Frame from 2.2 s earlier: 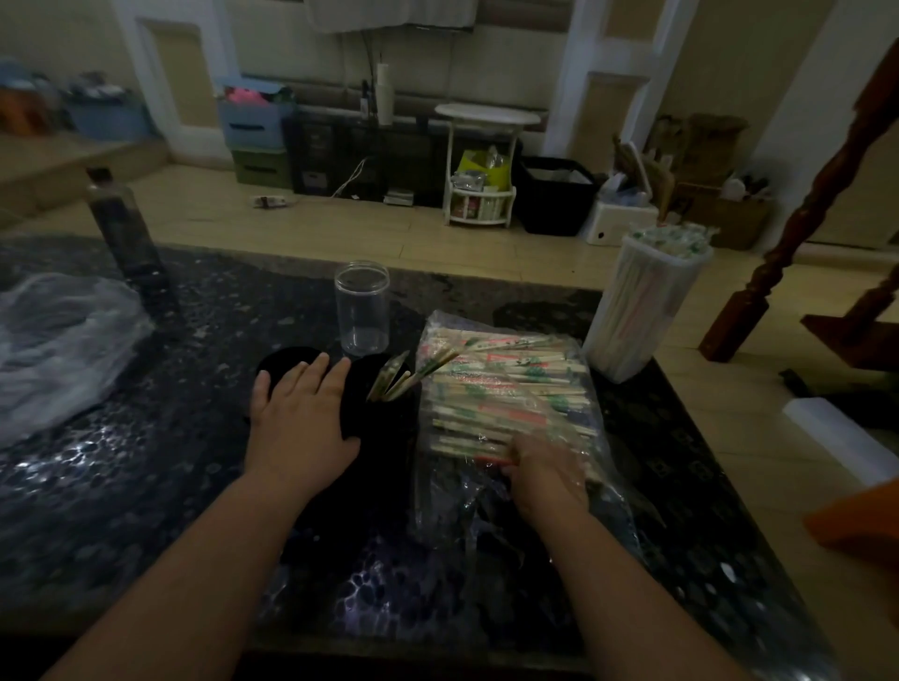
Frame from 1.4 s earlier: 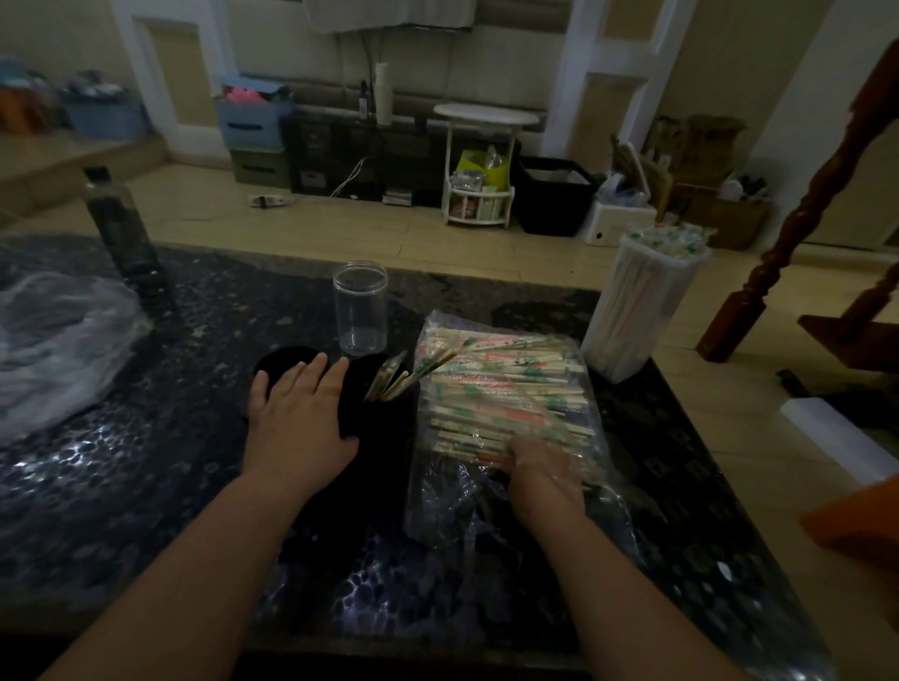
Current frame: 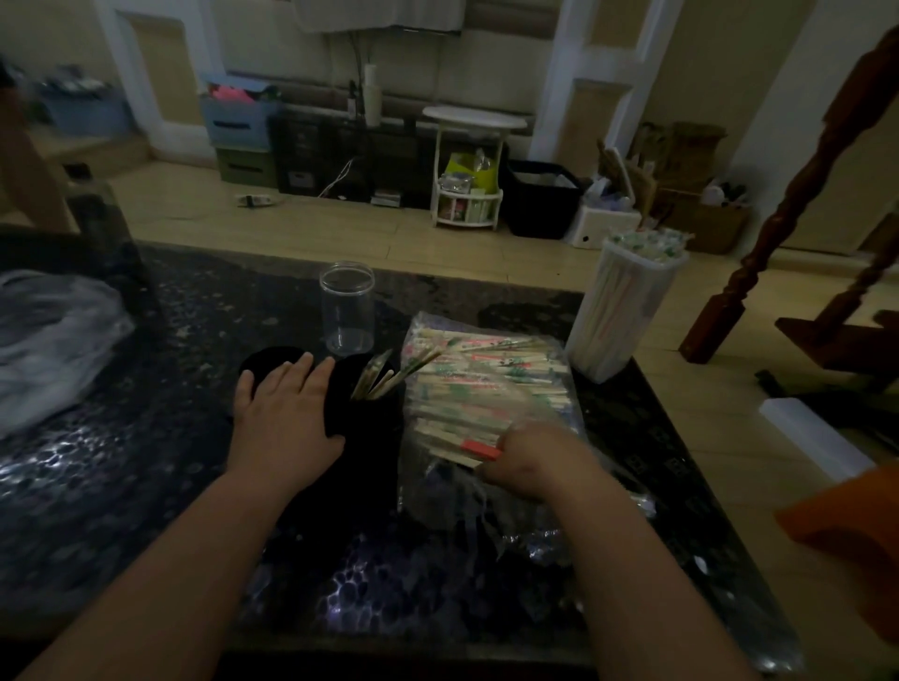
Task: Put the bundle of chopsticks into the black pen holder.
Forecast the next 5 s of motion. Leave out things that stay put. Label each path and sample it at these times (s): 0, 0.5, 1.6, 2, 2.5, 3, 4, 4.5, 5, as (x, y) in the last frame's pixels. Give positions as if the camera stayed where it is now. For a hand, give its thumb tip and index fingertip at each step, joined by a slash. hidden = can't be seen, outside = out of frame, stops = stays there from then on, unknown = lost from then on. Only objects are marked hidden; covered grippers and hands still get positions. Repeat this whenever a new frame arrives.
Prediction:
bundle of wrapped chopsticks: (534, 469) (570, 365) (483, 328) (430, 356) (411, 355) stops
right hand: (475, 469)/(507, 470) (511, 349)/(545, 379) (449, 317)/(443, 321) (431, 324)/(432, 328) (435, 321)/(422, 316) (461, 385)/(459, 395) (482, 480)/(493, 433) (487, 466)/(495, 432) (484, 474)/(491, 455)

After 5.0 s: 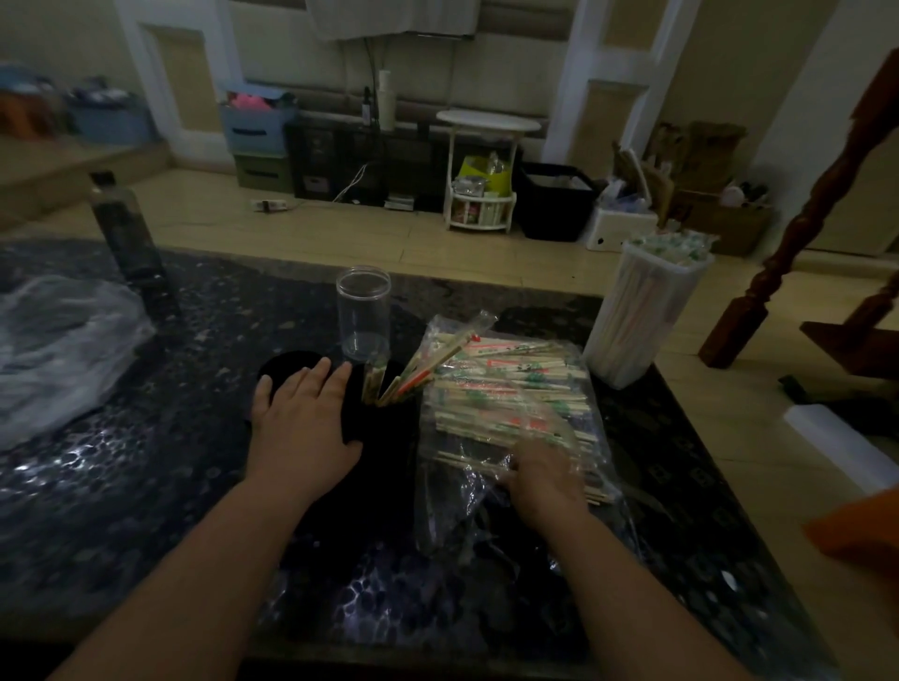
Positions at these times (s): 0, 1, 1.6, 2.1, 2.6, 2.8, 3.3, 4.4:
bundle of wrapped chopsticks: (520, 475) (531, 467) (562, 414) (542, 342) (501, 342) (480, 352) (440, 370) (414, 379)
right hand: (502, 482)/(509, 462) (493, 474)/(508, 465) (501, 403)/(530, 413) (530, 324)/(540, 355) (478, 313)/(465, 337) (459, 329)/(449, 359) (432, 353)/(434, 352) (481, 428)/(470, 438)

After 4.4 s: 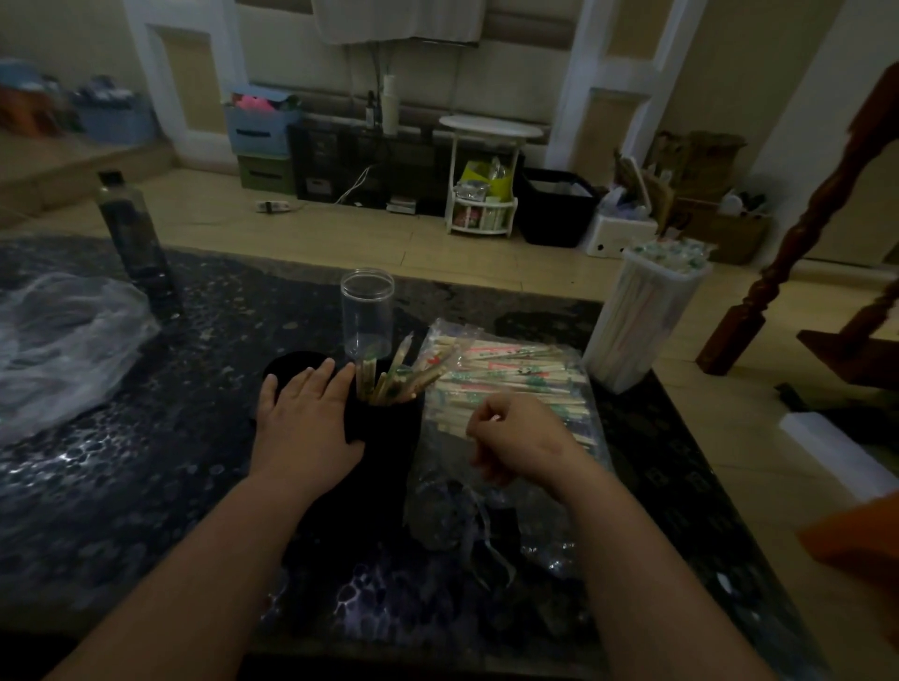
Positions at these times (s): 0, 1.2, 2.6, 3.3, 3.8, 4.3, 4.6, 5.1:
bundle of wrapped chopsticks: hidden (514, 457) (530, 452) (556, 417) (515, 335) (529, 331) (486, 347) (435, 371)
right hand: (482, 429)/(472, 439) (508, 472)/(506, 449) (501, 446)/(512, 429) (507, 403)/(536, 425) (496, 340)/(511, 341) (514, 304)/(494, 318) (468, 327)/(460, 345) (437, 345)/(437, 354)

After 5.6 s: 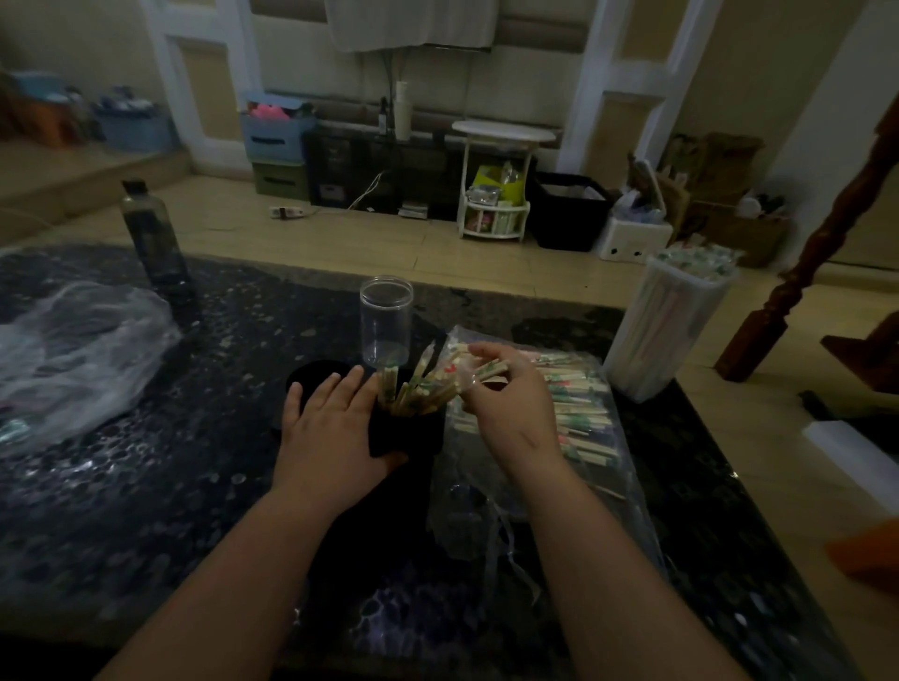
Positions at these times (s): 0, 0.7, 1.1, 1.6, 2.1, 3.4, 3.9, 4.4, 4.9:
bundle of wrapped chopsticks: hidden hidden (531, 454) (531, 454) (530, 455) (542, 480) (548, 468) (582, 471) (616, 420)
right hand: (454, 370)/(460, 352) (506, 491)/(503, 488) (524, 493)/(541, 452) (531, 458)/(540, 446) (533, 464)/(543, 444) (520, 498)/(538, 496) (531, 471)/(544, 444) (565, 481)/(550, 461) (559, 422)/(604, 436)

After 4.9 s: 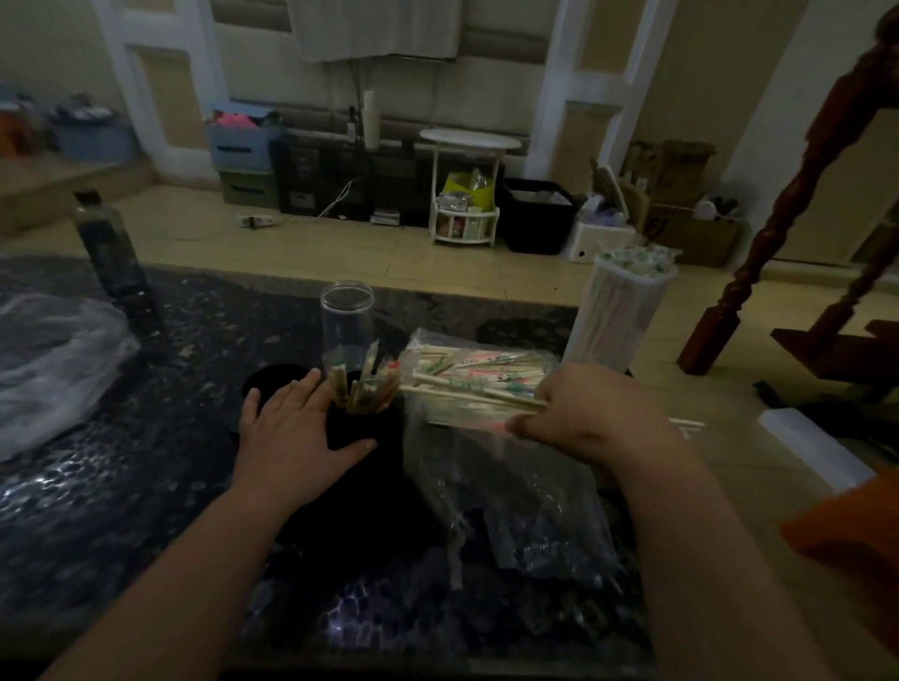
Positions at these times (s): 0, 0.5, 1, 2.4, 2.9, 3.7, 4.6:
bundle of wrapped chopsticks: (555, 407) (546, 340) (508, 355) (414, 373) (406, 382) (412, 375) (406, 350)
left hand: (374, 433)/(332, 371) (374, 431)/(331, 367) (375, 430)/(332, 363) (376, 430)/(334, 366) (378, 424)/(329, 356) (314, 392)/(308, 366) (367, 439)/(332, 358)
right hand: (502, 411)/(544, 424) (523, 341)/(531, 380) (467, 331)/(457, 345) (426, 334)/(406, 348) (451, 334)/(426, 340) (463, 417)/(456, 422) (382, 413)/(373, 347)

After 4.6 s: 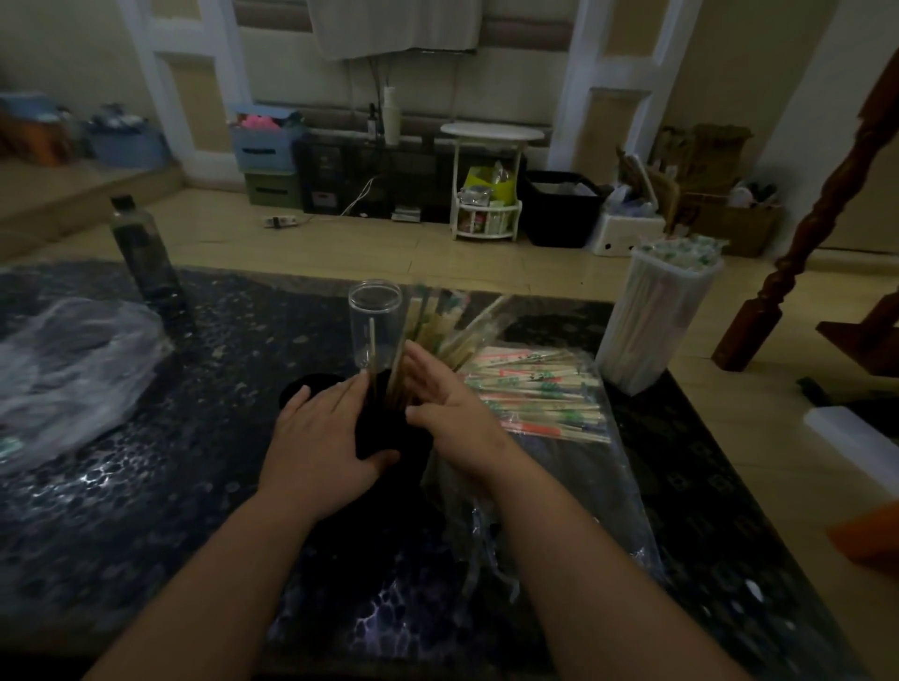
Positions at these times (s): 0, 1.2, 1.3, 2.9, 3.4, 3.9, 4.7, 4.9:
bundle of wrapped chopsticks: hidden (528, 428) (528, 428) (544, 450) (564, 488) (560, 456) (514, 372) (483, 368)
right hand: (416, 417)/(404, 349) (509, 524)/(498, 506) (505, 515)/(509, 465) (514, 436)/(515, 425) (506, 469)/(518, 438) (495, 454)/(520, 453) (501, 332)/(485, 369) (458, 339)/(455, 377)

